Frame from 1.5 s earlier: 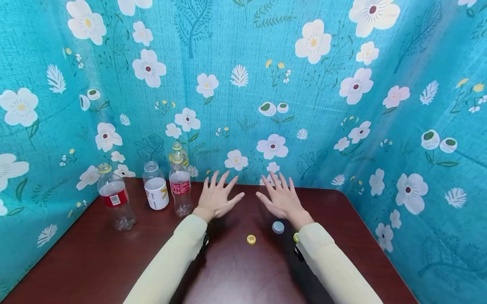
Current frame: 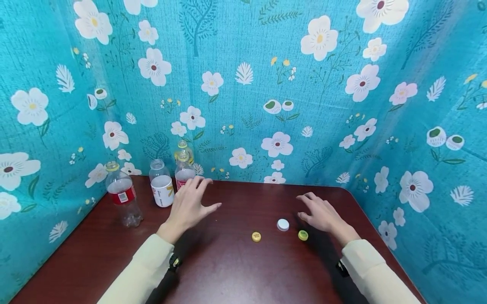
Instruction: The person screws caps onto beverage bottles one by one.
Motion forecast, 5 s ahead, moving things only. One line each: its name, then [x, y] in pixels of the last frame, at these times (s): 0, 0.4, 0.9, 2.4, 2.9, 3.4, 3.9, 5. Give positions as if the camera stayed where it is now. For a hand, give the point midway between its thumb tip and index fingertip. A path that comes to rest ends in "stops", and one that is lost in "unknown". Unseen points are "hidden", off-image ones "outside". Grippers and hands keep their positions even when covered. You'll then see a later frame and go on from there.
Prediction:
small clear cola bottle with red label: [186, 180] [186, 180] [186, 180] [187, 185] [186, 186] [190, 186] [195, 188] [204, 192]
golden yellow bottle cap: hidden [303, 216] [303, 216] [304, 214] [304, 214] [301, 210] [296, 205] [288, 202]
left hand: [220, 194] [199, 185] [189, 177] [190, 176] [191, 176] [195, 176] [202, 179] [212, 184]
right hand: [302, 206] [305, 209] [303, 213] [305, 215] [305, 216] [302, 211] [297, 207] [289, 204]

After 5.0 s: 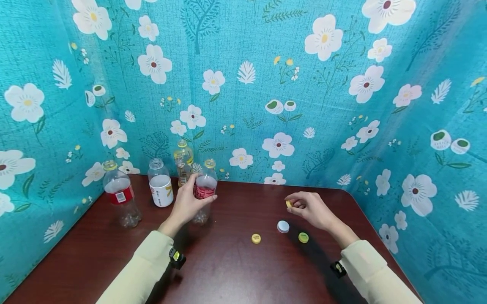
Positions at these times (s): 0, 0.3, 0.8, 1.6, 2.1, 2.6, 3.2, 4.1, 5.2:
small clear cola bottle with red label: [205, 193] [207, 195] [211, 196] [220, 200] [223, 200] [230, 202] [233, 203] [235, 204] [237, 205]
golden yellow bottle cap: [289, 204] [287, 203] [283, 198] [273, 187] [269, 183] [262, 176] [250, 174] [251, 177] [254, 179]
left hand: [213, 185] [215, 187] [220, 188] [229, 192] [233, 190] [241, 193] [246, 195] [248, 196] [251, 198]
right hand: [290, 206] [288, 205] [284, 201] [273, 189] [270, 186] [264, 179] [253, 177] [253, 179] [257, 183]

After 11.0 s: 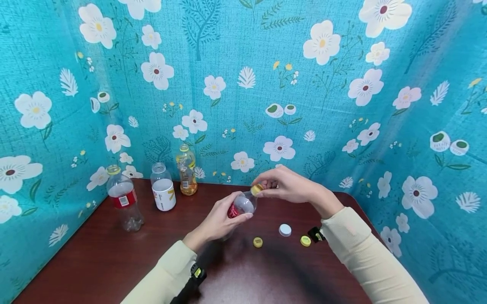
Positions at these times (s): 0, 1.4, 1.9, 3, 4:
golden yellow bottle cap: [256, 190] [252, 186] [256, 186] [254, 185] [248, 175]
left hand: [252, 206] [250, 204] [253, 203] [252, 203] [247, 191]
right hand: [258, 193] [255, 191] [261, 191] [255, 189] [270, 193]

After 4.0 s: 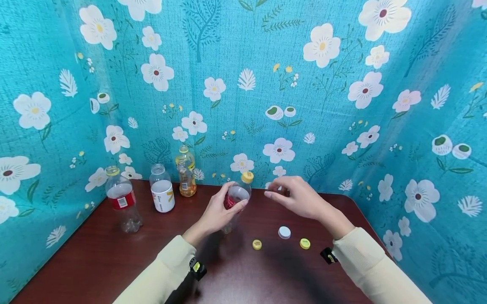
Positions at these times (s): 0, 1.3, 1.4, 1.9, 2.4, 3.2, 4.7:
small clear cola bottle with red label: [236, 202] [232, 172] stops
golden yellow bottle cap: [247, 177] [233, 146] stops
left hand: [246, 193] [237, 159] [237, 159] [237, 159] [235, 160] [209, 165] [191, 159]
right hand: [270, 195] [308, 236] [307, 238] [305, 245] [303, 248] [307, 248] [304, 239]

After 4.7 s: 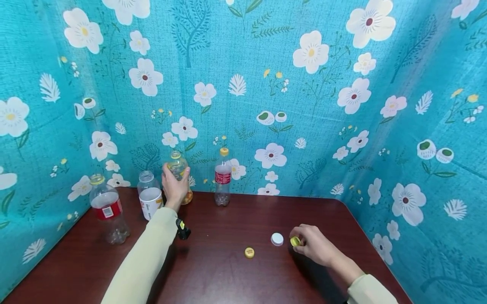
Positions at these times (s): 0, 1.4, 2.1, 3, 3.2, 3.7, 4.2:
yellow-labelled bottle with amber drink: [180, 177] [191, 192] [199, 202] [207, 211] [208, 213] [212, 216] [216, 222]
lemon yellow bottle cap: [295, 241] [279, 232] [267, 224] [257, 213] [254, 211] [251, 207] [247, 199]
left hand: [181, 164] [198, 176] [209, 186] [219, 196] [222, 199] [226, 202] [231, 208]
right hand: [296, 244] [281, 235] [268, 227] [258, 215] [256, 214] [252, 211] [247, 201]

